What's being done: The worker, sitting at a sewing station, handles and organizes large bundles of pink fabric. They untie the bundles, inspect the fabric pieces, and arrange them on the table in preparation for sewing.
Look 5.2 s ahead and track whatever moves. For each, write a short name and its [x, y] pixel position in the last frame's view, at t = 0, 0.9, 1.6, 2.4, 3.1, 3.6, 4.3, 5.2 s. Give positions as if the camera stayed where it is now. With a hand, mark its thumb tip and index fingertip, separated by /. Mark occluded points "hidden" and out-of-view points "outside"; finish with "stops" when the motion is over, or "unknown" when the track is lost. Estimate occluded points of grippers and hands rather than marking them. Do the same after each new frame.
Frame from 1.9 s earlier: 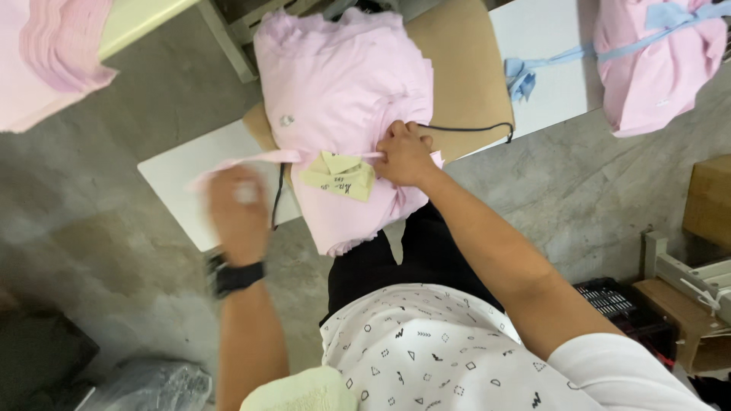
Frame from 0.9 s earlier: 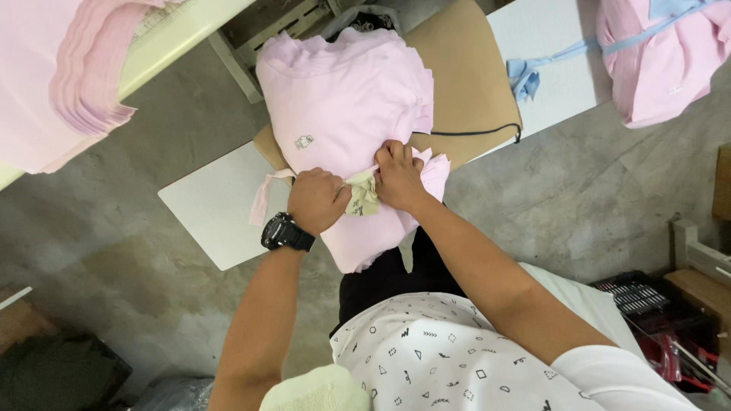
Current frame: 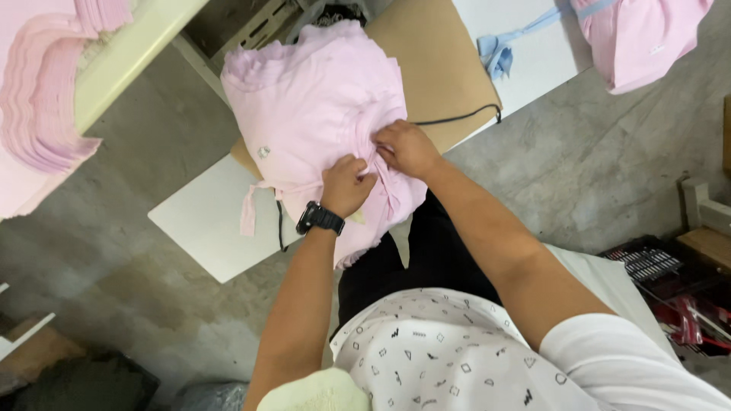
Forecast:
stack of pink fabric pieces: [326, 131] [323, 127] [321, 134] [321, 134] [339, 126] [348, 125] stops
pink fabric tie strip: [368, 163] [287, 190] [331, 208] [231, 244] [250, 210] stops
yellow paper tag: [358, 215] [351, 212] [299, 202] [245, 191] stops
left hand: [381, 179]/[370, 181] [376, 178]/[360, 186] [283, 208]/[267, 222] [208, 237]/[216, 236] [363, 216]/[359, 201] [364, 232]/[370, 232] [387, 206]/[389, 187] [371, 238]/[374, 236]
right hand: [374, 154]/[366, 144] [403, 91]/[417, 78] [379, 223]/[397, 219] [302, 322]/[286, 292] [415, 237]/[417, 229] [374, 250]/[370, 226] [403, 218]/[409, 214] [396, 199]/[385, 204]

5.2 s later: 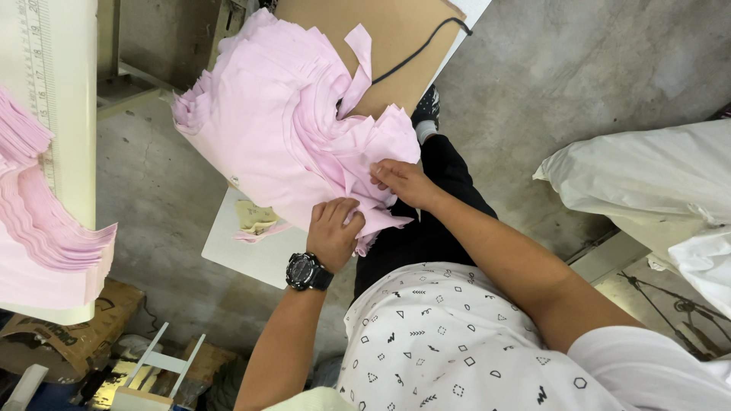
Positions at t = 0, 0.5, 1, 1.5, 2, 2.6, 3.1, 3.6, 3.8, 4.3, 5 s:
left hand: [359, 227]/[361, 224] [357, 223]/[360, 220] [357, 225]/[363, 222] [364, 224]/[375, 218] [373, 181]/[366, 158] [356, 225]/[372, 210] [357, 229]/[372, 212] [368, 203]/[383, 187] [357, 223]/[378, 203] [330, 259]/[351, 243] [345, 243]/[368, 227]
right hand: [375, 176]/[370, 184] [369, 219]/[359, 205] [392, 165]/[390, 161] [391, 172]/[394, 153] [396, 175]/[401, 163] [395, 162]/[401, 152] [395, 165]/[403, 171] [406, 183]/[408, 183] [409, 182]/[414, 180] [354, 221]/[354, 216] [364, 231]/[367, 224]

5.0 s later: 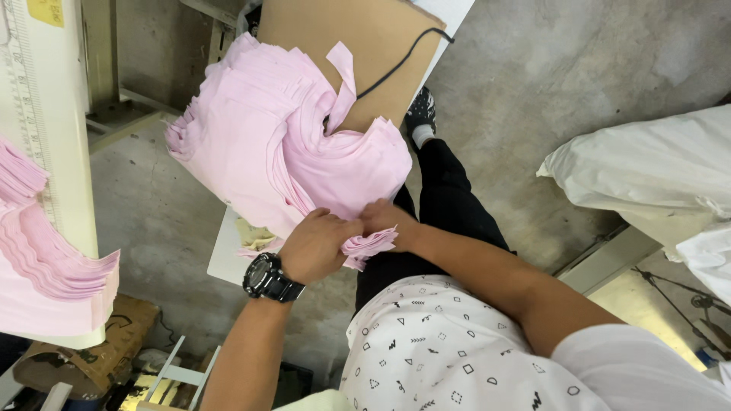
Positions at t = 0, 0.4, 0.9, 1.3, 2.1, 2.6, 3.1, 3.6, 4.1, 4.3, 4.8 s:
stack of pink fabric pieces: [286, 146] [286, 141] [290, 142] [288, 147] [292, 143] [297, 141] [302, 143] stops
left hand: [342, 256]/[363, 239] [349, 243]/[367, 228] [373, 188]/[391, 171] [367, 189]/[383, 178] [375, 187]/[382, 170] [373, 185]/[380, 155] [369, 194]/[385, 177] [378, 208]/[382, 205] [386, 205]/[387, 203] [386, 207]/[387, 205] [389, 192]/[389, 193]
right hand: [361, 242]/[364, 234] [370, 187]/[388, 173] [393, 170]/[394, 162] [399, 165]/[398, 153] [390, 197]/[398, 188] [398, 174]/[405, 166] [393, 175]/[398, 167] [401, 178]/[386, 167] [381, 166]/[368, 147] [379, 163]/[377, 152] [393, 175]/[399, 172]

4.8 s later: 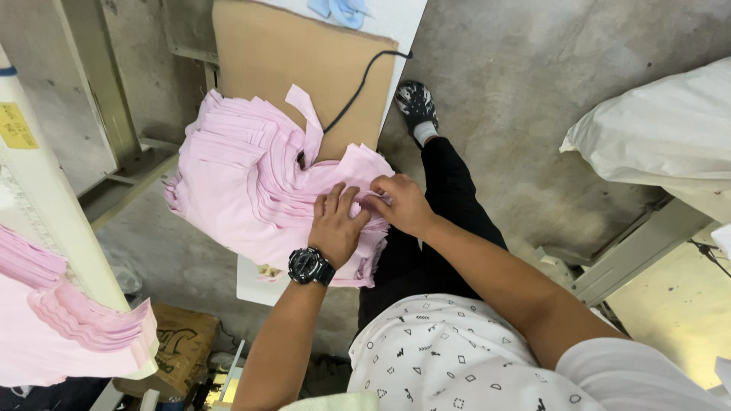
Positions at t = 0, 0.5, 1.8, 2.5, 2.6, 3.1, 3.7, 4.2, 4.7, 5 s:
left hand: [363, 221]/[364, 221] [365, 232]/[366, 230] [363, 227]/[372, 213] [357, 231]/[369, 219] [359, 236]/[371, 219] [365, 206]/[339, 168] [359, 230]/[370, 200] [357, 223]/[341, 192] [349, 257]/[330, 250] [331, 268]/[296, 270]
right hand: [367, 201]/[372, 198] [368, 219]/[364, 220] [369, 249]/[374, 201] [361, 233]/[372, 221] [366, 237]/[376, 227] [369, 212]/[389, 160] [400, 146]/[394, 147] [384, 181]/[373, 191] [349, 239]/[375, 187] [343, 240]/[370, 196]

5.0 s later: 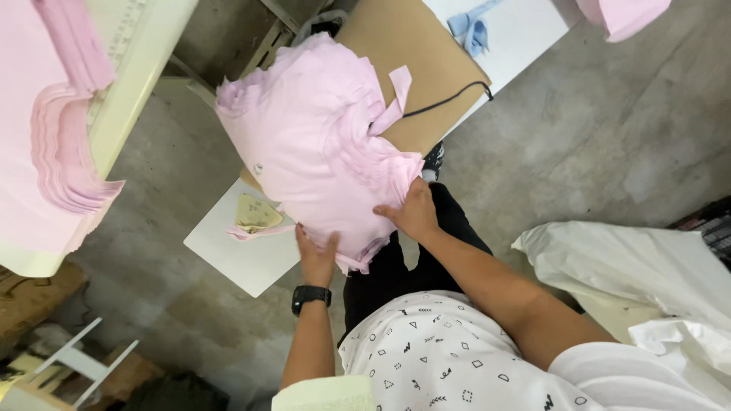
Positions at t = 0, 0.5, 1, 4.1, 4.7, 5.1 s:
stack of pink fabric pieces: [320, 148] [307, 160] [258, 215] [367, 317] [57, 268] [288, 230]
left hand: [339, 240]/[297, 230] [355, 271]/[319, 241] [358, 259]/[323, 234] [228, 355]/[158, 361] [107, 337]/[80, 337] [302, 320]/[309, 322]
right hand: [374, 213]/[411, 189] [375, 209]/[402, 186] [295, 225]/[303, 191] unknown

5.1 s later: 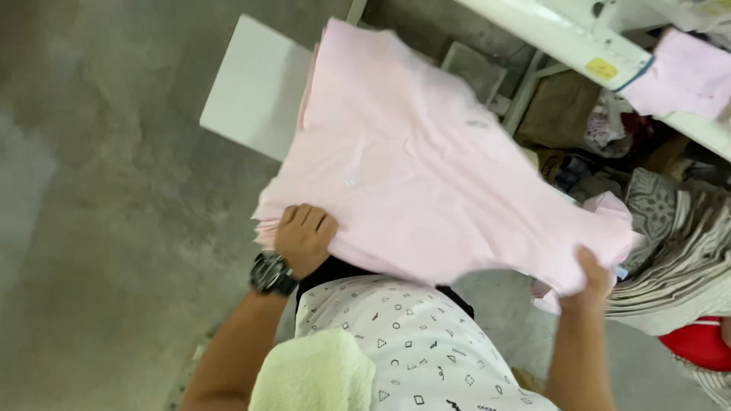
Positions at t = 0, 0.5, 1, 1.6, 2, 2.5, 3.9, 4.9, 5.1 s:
stack of pink fabric pieces: [423, 177] [406, 173] [454, 132] [336, 118] [261, 87] [284, 85] [283, 93] stops
pink fabric tie strip: [367, 133] [367, 133] [367, 133] [367, 133] [367, 133] [367, 133] [367, 133] [367, 133] [396, 155]
left hand: [332, 222]/[331, 229] [349, 246]/[352, 239] [272, 199]/[264, 197] [181, 260]/[164, 258] [243, 126]/[207, 98] [276, 126]/[228, 101] [206, 153]/[196, 159] [303, 132]/[290, 117] [298, 138]/[288, 120]
right hand: [583, 252]/[575, 239] [529, 223]/[539, 212] [674, 80]/[662, 31] outside [294, 54]/[316, 20] [341, 69]/[342, 44] [335, 149]/[352, 113] [365, 171]/[380, 132] [384, 217]/[398, 175]

